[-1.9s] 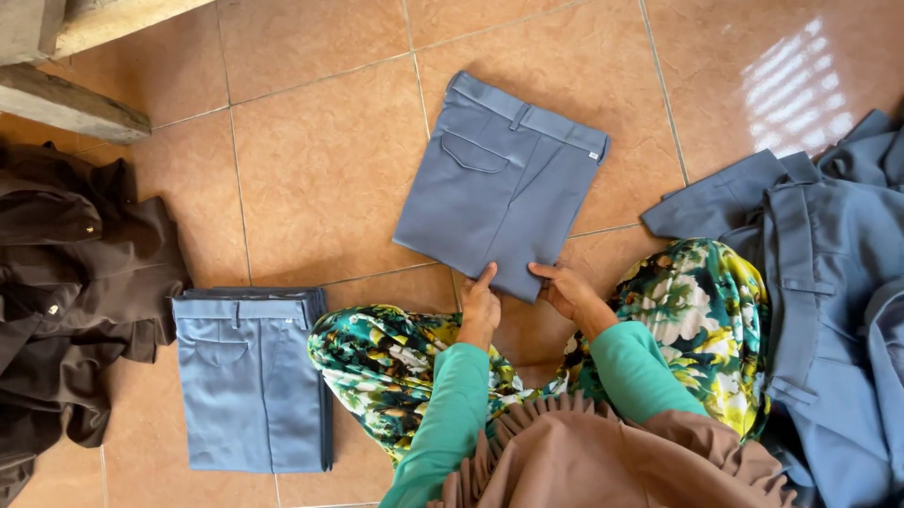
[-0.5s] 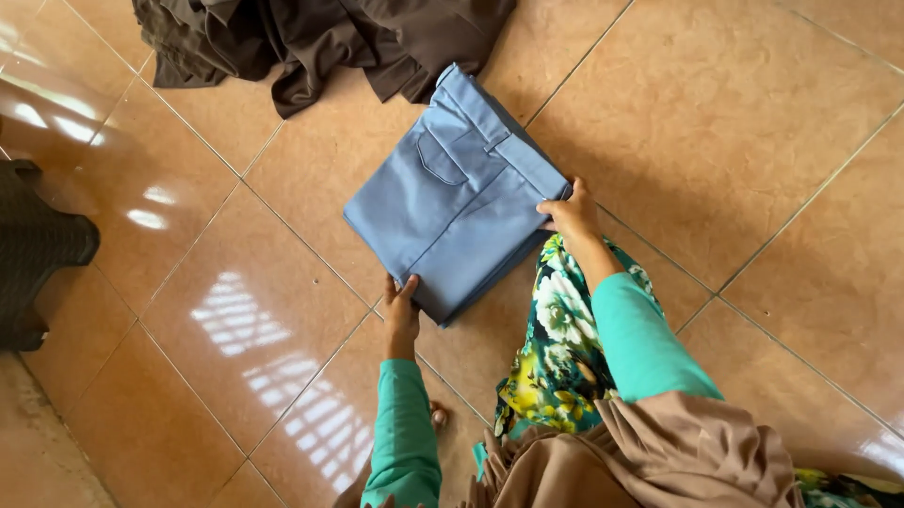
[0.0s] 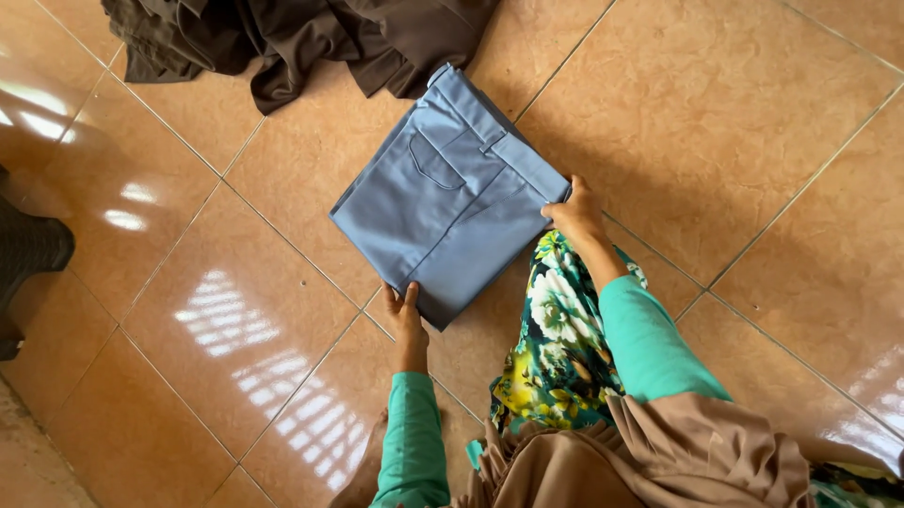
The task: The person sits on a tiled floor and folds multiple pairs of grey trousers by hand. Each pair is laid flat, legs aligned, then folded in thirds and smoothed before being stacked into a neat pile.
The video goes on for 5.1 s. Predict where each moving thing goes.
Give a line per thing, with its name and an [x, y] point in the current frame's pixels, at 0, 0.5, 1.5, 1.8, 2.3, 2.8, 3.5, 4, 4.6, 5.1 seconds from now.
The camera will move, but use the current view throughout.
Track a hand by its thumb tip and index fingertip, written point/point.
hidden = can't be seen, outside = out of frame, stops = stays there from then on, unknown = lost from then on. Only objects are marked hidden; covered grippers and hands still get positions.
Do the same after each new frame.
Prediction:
grey trousers: [446, 198] [476, 196] stops
left hand: [413, 278]/[382, 271] [461, 243]/[430, 221] [694, 223]/[676, 182] [783, 268]/[776, 220] outside outside outside outside outside outside
right hand: [543, 210]/[566, 178] [550, 198]/[568, 161] [700, 236]/[738, 204] [785, 284]/[834, 262] outside outside outside outside outside outside

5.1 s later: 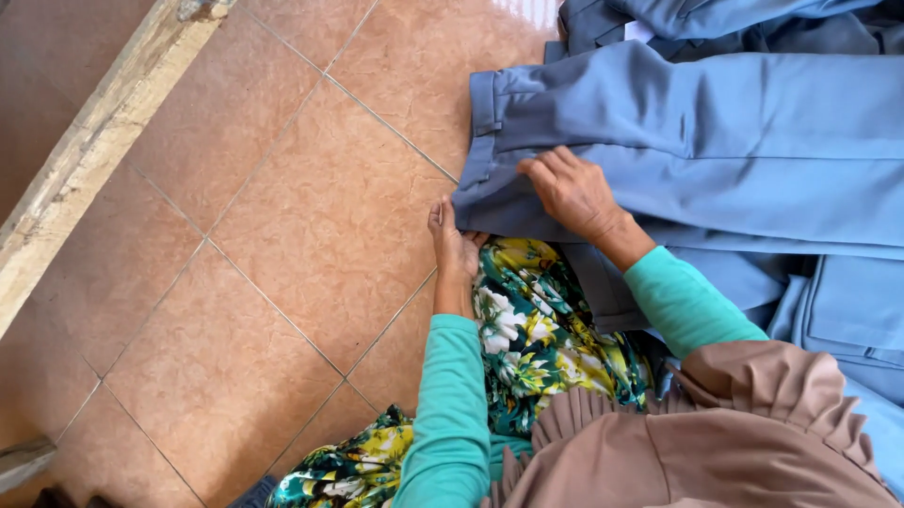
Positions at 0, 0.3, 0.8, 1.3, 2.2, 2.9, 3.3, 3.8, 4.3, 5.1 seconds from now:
grey trousers: [685, 148] [682, 151] [612, 150] [444, 199] [369, 265] [306, 340] [298, 345] [297, 351] [298, 353] [305, 339]
left hand: [442, 192]/[437, 203] [467, 186]/[427, 210] [383, 214]/[339, 218] [290, 353]/[256, 368] [316, 344]/[350, 343] [266, 449]/[247, 453] [368, 361]/[364, 345] [372, 368]/[369, 362] [378, 363]/[375, 360] [375, 373]/[375, 371]
right hand: [529, 172]/[524, 170] [515, 242]/[520, 242] [504, 220]/[499, 210] [375, 301]/[370, 300] [366, 339]/[369, 342] [402, 321]/[402, 323] [413, 322]/[403, 321] [477, 285]/[485, 283] [455, 226]/[466, 206] [457, 233]/[483, 194]

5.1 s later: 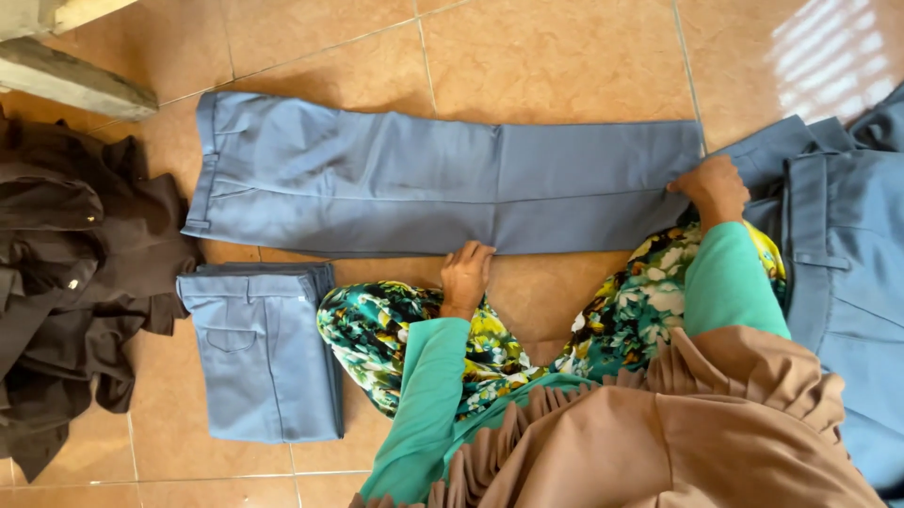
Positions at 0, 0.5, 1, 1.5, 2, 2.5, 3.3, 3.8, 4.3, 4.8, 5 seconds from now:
grey trousers: [445, 181] [472, 188] [438, 188] [449, 191] [448, 194] [522, 182] [502, 195] stops
left hand: [488, 255]/[492, 253] [502, 267]/[502, 261] [589, 285]/[597, 261] [497, 223]/[495, 205] [448, 241]/[450, 231] [548, 248]/[542, 217] [433, 228]/[418, 218] [480, 212]/[467, 190] [499, 173]/[489, 143] [439, 201]/[410, 184] [455, 230]/[413, 221]
right hand: [665, 186]/[717, 168] [714, 171]/[714, 141] [545, 123]/[578, 53] [585, 172]/[599, 148] [604, 205]/[638, 180] [615, 152]/[634, 92] [563, 207]/[563, 184] [522, 213]/[527, 183] [509, 167]/[511, 137] [557, 125]/[568, 92] [557, 150]/[567, 107]

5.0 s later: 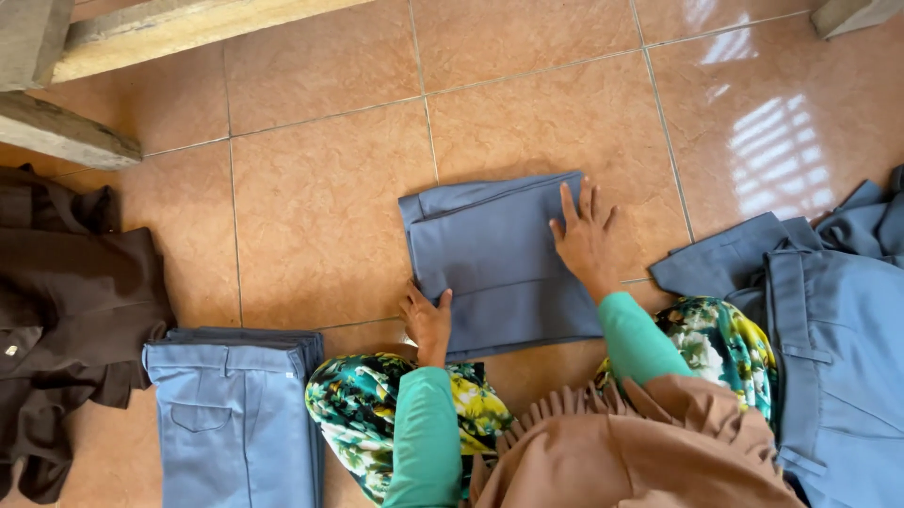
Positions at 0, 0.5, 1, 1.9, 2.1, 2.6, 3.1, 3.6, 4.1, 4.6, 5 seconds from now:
grey trousers: [501, 265] [517, 281] [448, 319] [506, 256] [509, 254] [515, 261] [510, 265] [493, 274] [481, 297] [199, 444] [247, 430]
left hand: [449, 293]/[407, 283] [469, 310]/[443, 315] [425, 303]/[390, 290] [413, 273]/[411, 270] [420, 243]/[411, 248] [418, 234]/[413, 233] [550, 357]/[560, 363] [516, 343]/[503, 340] [427, 383]/[427, 405] outside outside
right hand: [553, 224]/[564, 186] [547, 360]/[544, 295] [538, 337]/[533, 321] [570, 315]/[583, 304] [456, 353]/[475, 348] [454, 365]/[460, 359] [585, 296]/[610, 269] [538, 326]/[551, 308] [536, 232]/[540, 227] [240, 368]/[248, 325] [299, 387]/[313, 354]

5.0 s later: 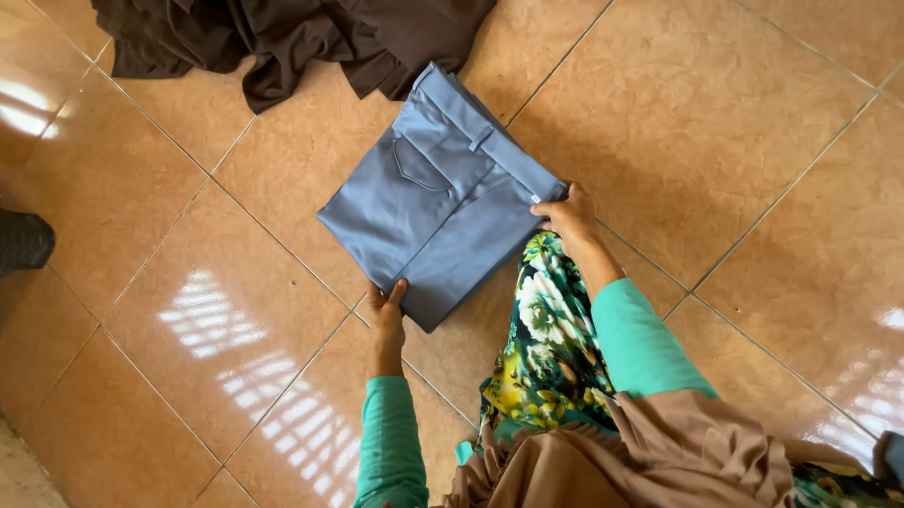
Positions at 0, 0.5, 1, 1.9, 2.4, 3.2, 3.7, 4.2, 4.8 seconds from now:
left hand: [401, 280]/[372, 265] [416, 225]/[389, 202] [504, 210]/[488, 183] [658, 212]/[650, 180] [820, 326]/[827, 293] outside outside outside outside
right hand: [526, 206]/[551, 192] [542, 180]/[556, 139] [511, 223]/[512, 182] [661, 233]/[700, 203] [815, 333]/[873, 325] outside outside outside outside

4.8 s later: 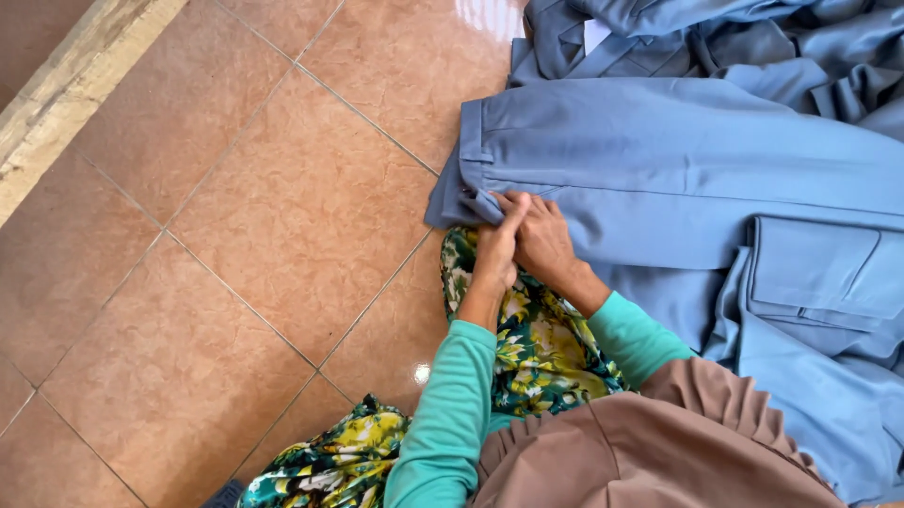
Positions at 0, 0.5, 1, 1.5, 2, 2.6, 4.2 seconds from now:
grey trousers: [678, 169] [620, 161] [461, 166] [351, 262] [346, 271] [284, 345] [248, 355]
left hand: [513, 187]/[492, 185] [400, 189]/[418, 198] [285, 288]/[310, 286] [197, 434]/[230, 436] [338, 329]/[330, 338] [288, 421]/[250, 436] [252, 430]/[216, 455]
right hand: [500, 227]/[494, 199] [538, 229]/[523, 186] [392, 240]/[368, 225] [344, 349]/[309, 346] [343, 347]/[325, 339] [356, 338]/[358, 341] [396, 250]/[395, 236]

